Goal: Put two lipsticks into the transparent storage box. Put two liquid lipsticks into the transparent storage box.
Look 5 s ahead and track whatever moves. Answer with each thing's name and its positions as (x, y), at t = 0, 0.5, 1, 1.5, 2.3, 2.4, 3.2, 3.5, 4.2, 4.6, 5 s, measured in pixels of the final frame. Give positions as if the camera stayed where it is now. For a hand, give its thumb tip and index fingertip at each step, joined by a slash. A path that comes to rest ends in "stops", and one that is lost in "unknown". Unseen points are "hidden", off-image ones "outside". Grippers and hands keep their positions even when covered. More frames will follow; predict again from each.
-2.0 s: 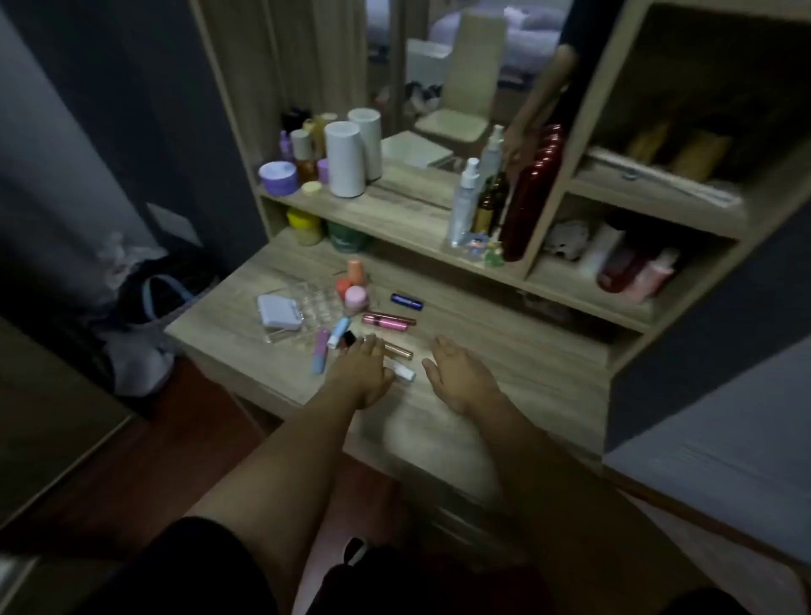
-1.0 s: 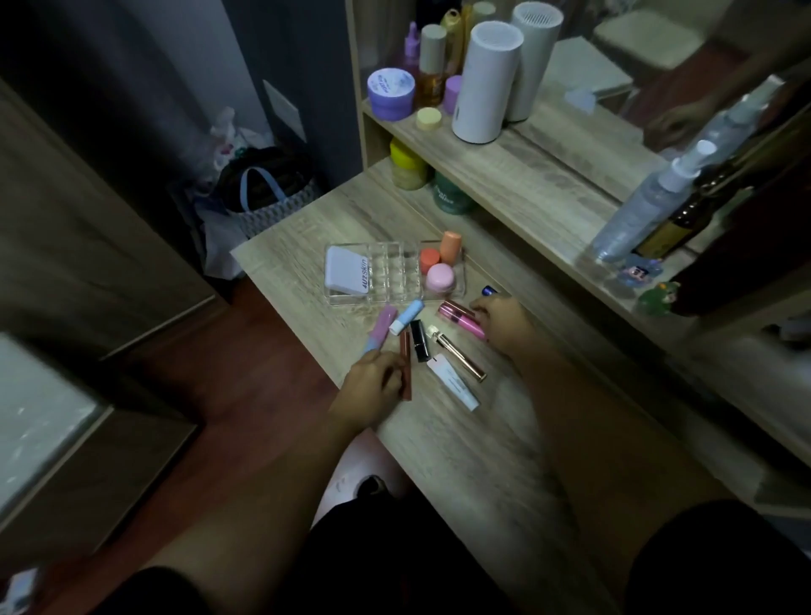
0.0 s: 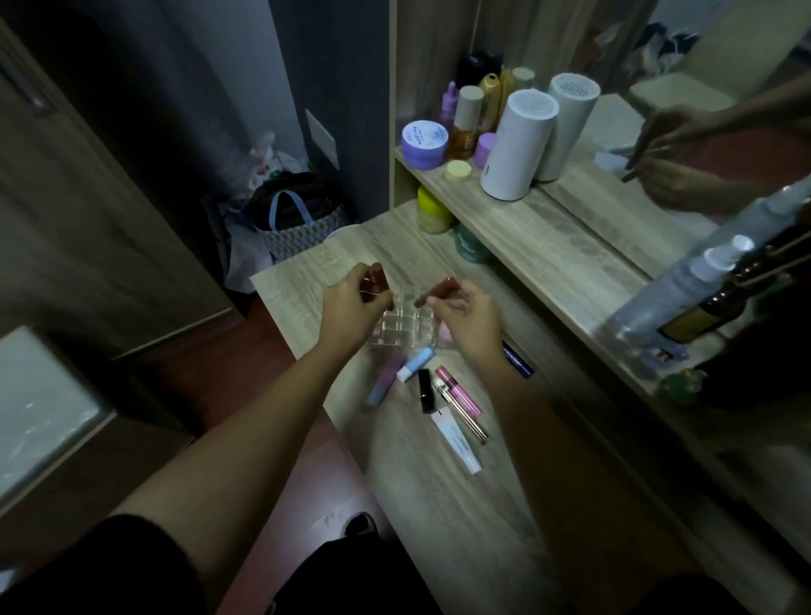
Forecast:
slim brown lipstick: (436, 292) (414, 282) (414, 288) stops
purple and blue liquid lipstick: (385, 378) (385, 378) (385, 378) (385, 378) (387, 378) (385, 383) (386, 316) (377, 294) (384, 295) (389, 295) (392, 302)
gold liquid lipstick with ornate silver cap: (463, 413) (463, 413) (463, 413) (463, 413) (454, 403) (453, 403) (459, 336) (453, 293) (429, 287) stops
left hand: (389, 295)/(380, 287) (392, 291)/(386, 279) (391, 298)/(389, 285) (388, 297)/(378, 277) (378, 404)/(370, 391) (378, 409)/(369, 396) (367, 309)/(369, 304) (365, 286)/(365, 282) (389, 303)/(388, 288) (394, 303)/(394, 285) (401, 320)/(396, 312)
right hand: (429, 305)/(431, 294) (412, 296)/(414, 282) (413, 306)/(414, 293) (430, 301)/(433, 281) (465, 415)/(469, 408) (462, 414)/(468, 407) (454, 328)/(461, 309) (452, 288)/(450, 284) (431, 292)/(436, 275) (429, 295)/(438, 277) (468, 309)/(473, 294)

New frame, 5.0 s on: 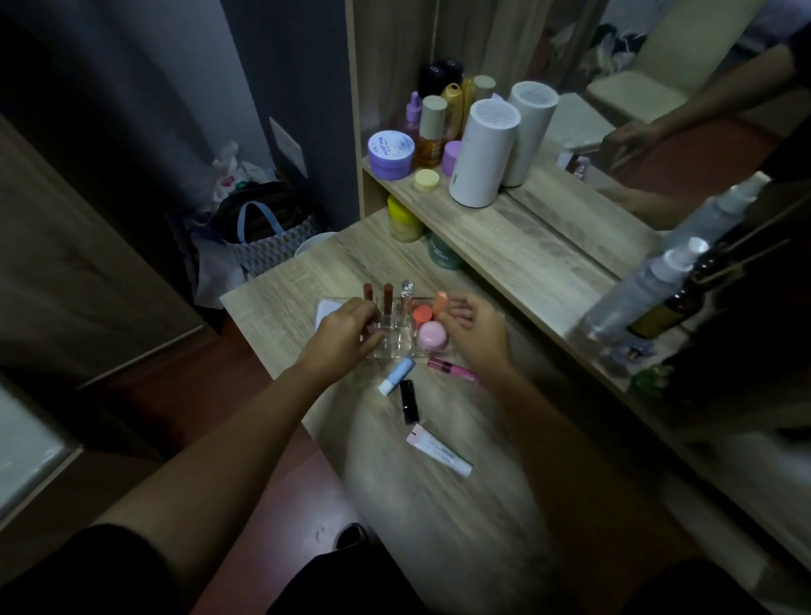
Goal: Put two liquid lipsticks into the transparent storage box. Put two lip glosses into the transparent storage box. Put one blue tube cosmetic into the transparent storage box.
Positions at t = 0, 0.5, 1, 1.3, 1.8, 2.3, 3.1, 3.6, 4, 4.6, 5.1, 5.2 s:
white squeeze tube of lip gloss: (438, 451) (438, 451) (455, 481) (453, 471) (434, 461) (420, 423) (390, 313) stops
pink lip gloss: (452, 369) (452, 369) (462, 402) (462, 406) (478, 420) (458, 426) (422, 310) (408, 310) stops
light blue lip balm with white base: (395, 375) (395, 375) (395, 375) (395, 375) (395, 375) (395, 375) (395, 375) (395, 375) (395, 375) (410, 365) (393, 385) (391, 385)
dark blue lip balm tube: (494, 363) (494, 363) (494, 363) (494, 363) (494, 363) (494, 363) (494, 363) (494, 363) (494, 363) (483, 353) (456, 377) (450, 378)
left hand: (378, 333)/(372, 325) (397, 382)/(402, 369) (437, 479)/(446, 458) (432, 489)/(442, 462) (426, 462)/(436, 432) (420, 403)/(420, 406) (387, 295)/(389, 285) (389, 307)/(388, 302) (389, 304)/(380, 294) (400, 376)/(400, 377) (392, 393)/(384, 382) (396, 384)/(381, 378)
right hand: (444, 317)/(448, 302) (498, 369)/(487, 356) (474, 409)/(466, 392) (467, 418)/(465, 403) (473, 424)/(471, 415) (454, 429)/(453, 411) (425, 317)/(428, 298) (410, 320)/(411, 297) (408, 324)/(412, 306) (487, 358)/(487, 342) (456, 384)/(462, 367) (450, 386)/(456, 369)

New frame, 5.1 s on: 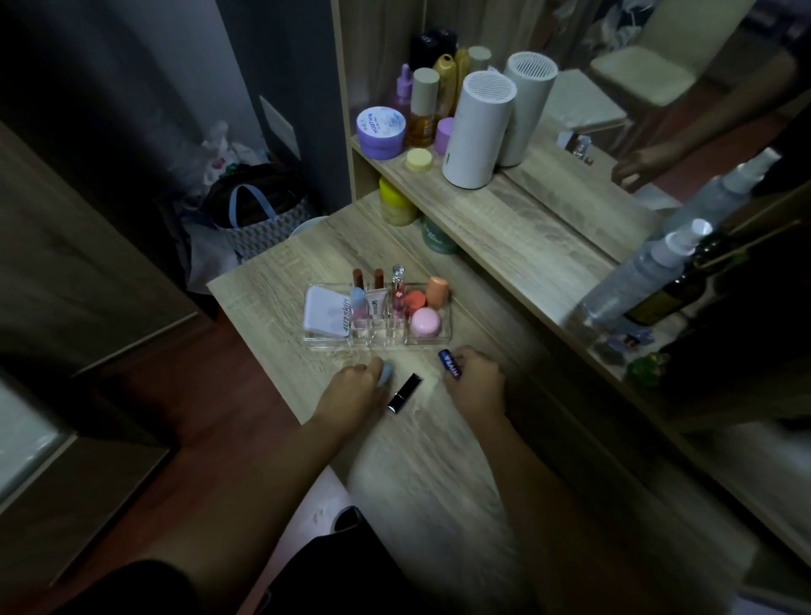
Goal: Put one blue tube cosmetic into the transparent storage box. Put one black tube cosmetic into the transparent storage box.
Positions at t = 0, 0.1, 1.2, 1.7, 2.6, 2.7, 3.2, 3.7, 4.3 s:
light blue lip balm with white base: (385, 373) (383, 373) (360, 325) stops
dark blue lip balm tube: (450, 364) (444, 365) (380, 324) stops
black lipstick tube: (404, 393) (404, 393) (404, 393) (404, 393) (417, 366) (420, 364) (419, 365) (403, 322) (398, 326)
left hand: (383, 381)/(376, 370) (388, 371)/(373, 366) (359, 329)/(357, 322) (354, 350)/(350, 337) (377, 397)/(376, 369) stops
right hand: (449, 371)/(455, 354) (444, 374)/(450, 357) (380, 337)/(384, 315) (417, 354)/(409, 337) (416, 378)/(419, 360) (417, 377)/(419, 359) (415, 368)/(430, 343) (405, 331)/(414, 303) (400, 336)/(406, 313)

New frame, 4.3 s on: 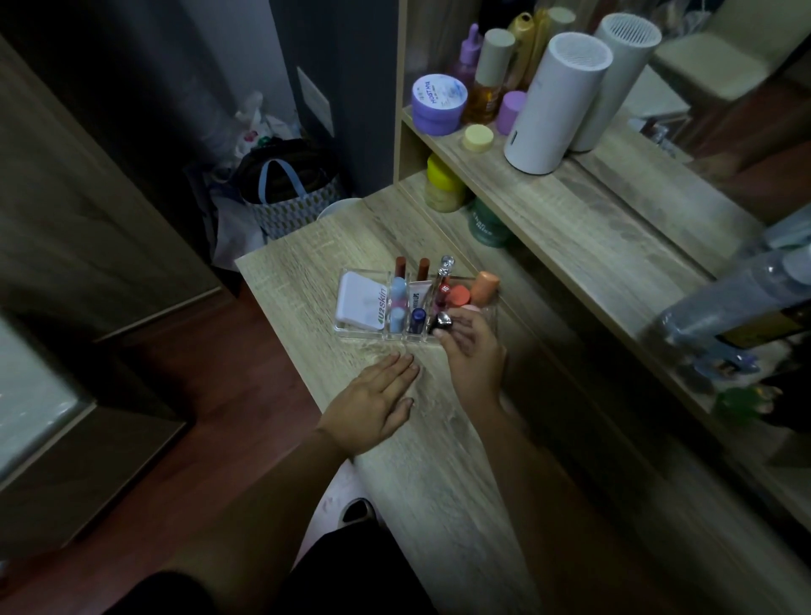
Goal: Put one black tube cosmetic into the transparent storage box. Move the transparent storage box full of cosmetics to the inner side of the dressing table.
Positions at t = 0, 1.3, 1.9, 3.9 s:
slim brown lipstick: (400, 268) (401, 266) (474, 307) (720, 508)
slim brown lipstick: (423, 269) (424, 268) (497, 319) (739, 530)
purple and blue liquid lipstick: (398, 292) (399, 290) (462, 332) (683, 520)
gold liquid lipstick with ornate silver cap: (445, 268) (446, 269) (522, 332) (768, 560)
white squeeze tube of lip gloss: (418, 294) (418, 292) (481, 342) (701, 539)
pink lip gloss: (442, 293) (443, 295) (507, 356) (725, 565)
light blue lip balm with white base: (397, 320) (397, 318) (447, 356) (640, 525)
dark blue lip balm tube: (418, 318) (418, 317) (469, 367) (668, 556)
black lipstick tube: (441, 323) (439, 320) (493, 385) outside
transparent cosmetics storage box: (416, 308) (417, 308) (473, 355) (662, 532)
left hand: (409, 400)/(412, 363) (382, 339)/(362, 288) (428, 369)/(431, 310) (598, 477)/(606, 421)
right hand: (440, 335)/(449, 310) (451, 347)/(481, 304) (492, 415)/(534, 387) outside/(721, 599)

